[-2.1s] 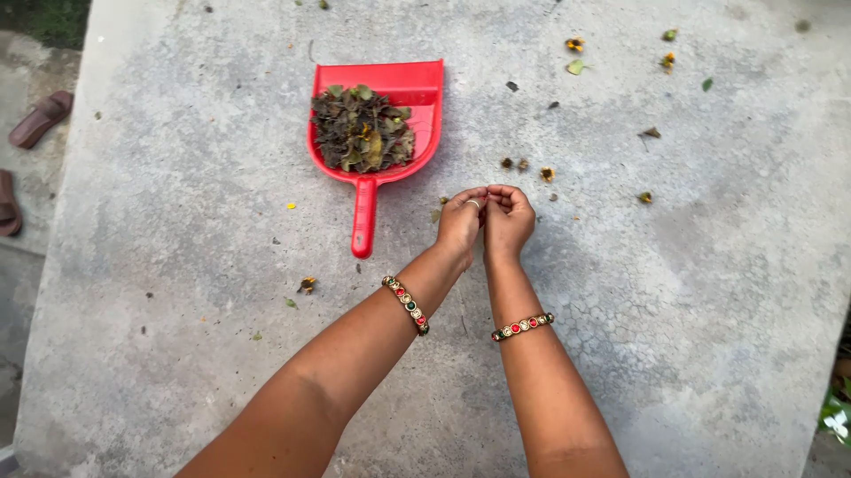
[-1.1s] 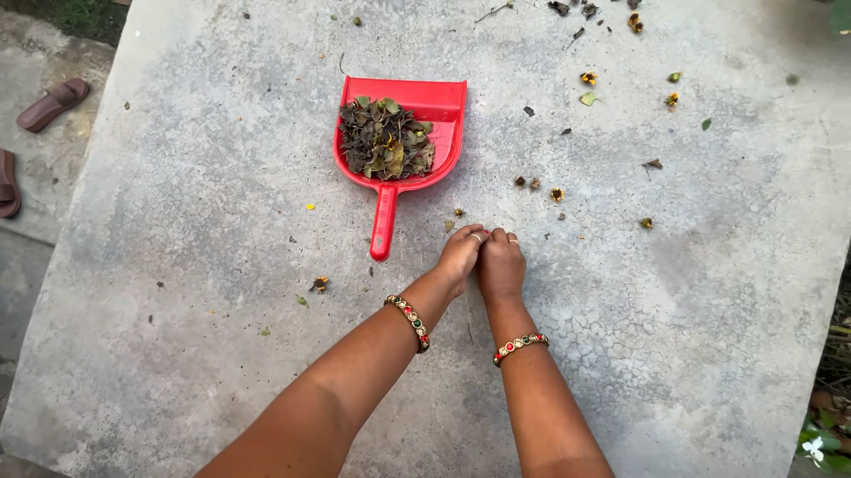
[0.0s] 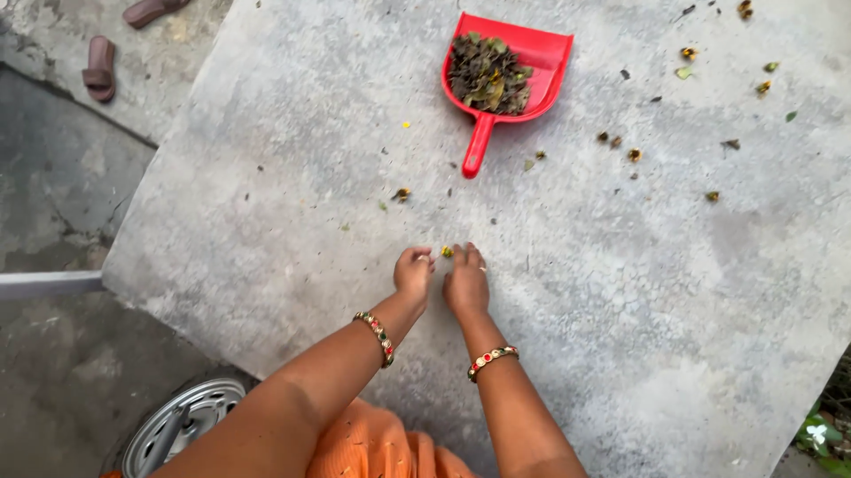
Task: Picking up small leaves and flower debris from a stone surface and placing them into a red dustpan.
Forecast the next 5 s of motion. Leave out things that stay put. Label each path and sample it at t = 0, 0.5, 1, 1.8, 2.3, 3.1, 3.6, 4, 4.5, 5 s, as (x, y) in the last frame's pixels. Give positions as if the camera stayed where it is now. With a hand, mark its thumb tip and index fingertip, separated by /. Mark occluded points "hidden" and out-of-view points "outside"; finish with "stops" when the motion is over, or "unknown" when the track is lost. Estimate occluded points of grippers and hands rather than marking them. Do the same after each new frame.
left hand: (425, 259)/(429, 250) (404, 263)/(405, 260) (384, 254)/(389, 252) (323, 245)/(337, 238) (407, 270)/(421, 259) (420, 111)/(436, 111) (257, 220)/(274, 207) (99, 339)/(111, 327) outside outside
right hand: (451, 274)/(458, 245) (423, 287)/(413, 261) (408, 298)/(411, 265) (304, 275)/(329, 238) (380, 297)/(401, 267) (482, 64)/(519, 30) (259, 240)/(259, 205) (85, 360)/(80, 335) outside outside

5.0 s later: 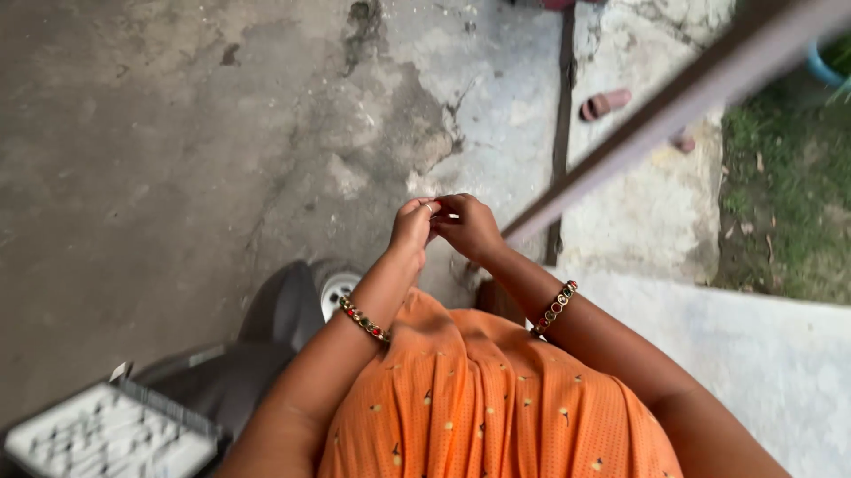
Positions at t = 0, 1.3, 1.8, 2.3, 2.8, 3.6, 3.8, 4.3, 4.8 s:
left hand: (435, 204)/(439, 200) outside (766, 21)/(767, 34) (840, 196)/(835, 209) outside outside outside outside outside
right hand: (437, 224)/(436, 203) outside (768, 12)/(778, 11) (829, 200)/(842, 203) outside outside outside outside outside

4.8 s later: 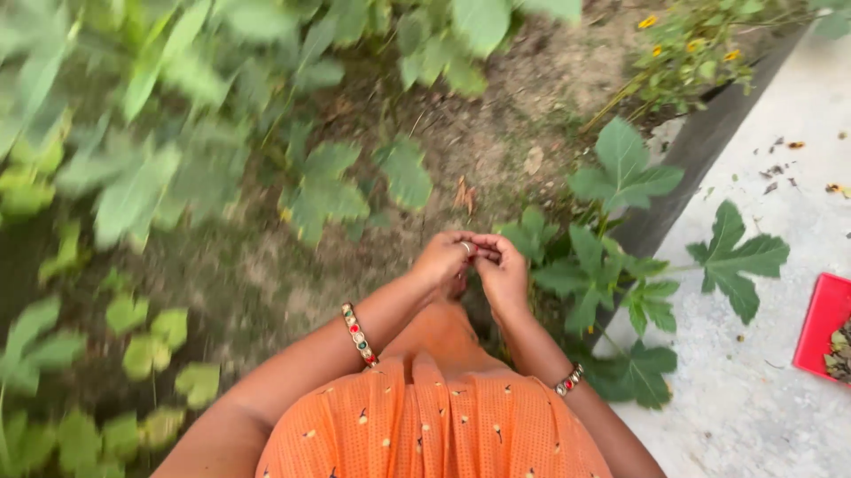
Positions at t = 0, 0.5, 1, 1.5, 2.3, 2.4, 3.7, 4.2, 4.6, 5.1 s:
small dried leaf fragments: hidden hidden (773, 168) (773, 168) (773, 168) (773, 168) hidden (762, 175) (740, 178) hidden
left hand: (473, 248)/(482, 243) (588, 149)/(601, 151) (696, 155)/(700, 164) (719, 142)/(720, 152) (721, 176)/(723, 182) (725, 186)/(728, 191) (768, 198)/(775, 207) (730, 165)/(735, 173) (724, 175)/(734, 185) (815, 232)/(813, 242)
right hand: (475, 259)/(475, 242) (588, 153)/(597, 136) (696, 143)/(714, 135) (728, 132)/(743, 127) (727, 179)/(747, 184) (728, 181)/(747, 186) (770, 234)/(793, 251) (716, 169)/(747, 175) (717, 179)/(743, 189) (808, 277)/(835, 308)

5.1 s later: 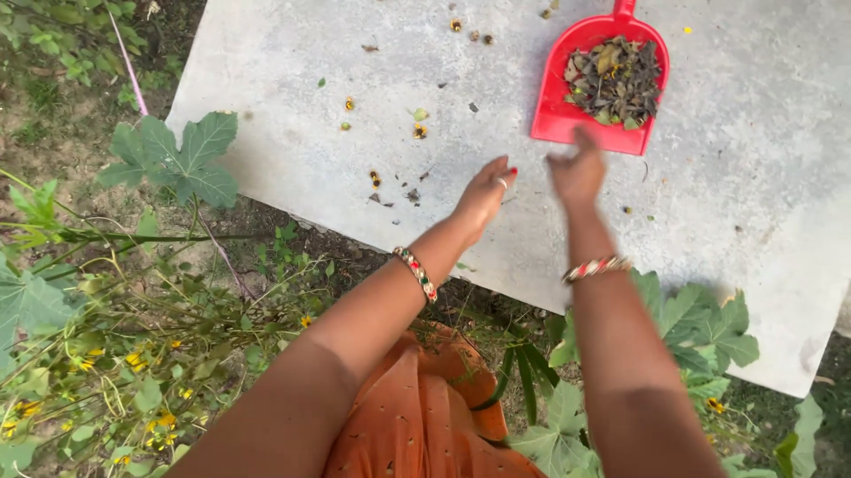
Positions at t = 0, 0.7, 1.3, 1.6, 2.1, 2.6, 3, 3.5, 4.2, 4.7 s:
left hand: (512, 177)/(505, 159) (454, 256)/(444, 230) (486, 234)/(485, 223) (557, 164)/(560, 152) (512, 190)/(504, 175) (390, 232)/(391, 222) (402, 223)/(400, 211) (418, 216)/(415, 201) (563, 159)/(554, 134) (428, 212)/(409, 199)
right hand: (548, 158)/(579, 129) (491, 235)/(488, 200) (490, 229)/(496, 222) (557, 159)/(557, 158) (557, 168)/(555, 161) (424, 230)/(412, 201) (424, 215)/(416, 199) (443, 209)/(433, 190) (589, 127)/(584, 112) (510, 172)/(515, 151)

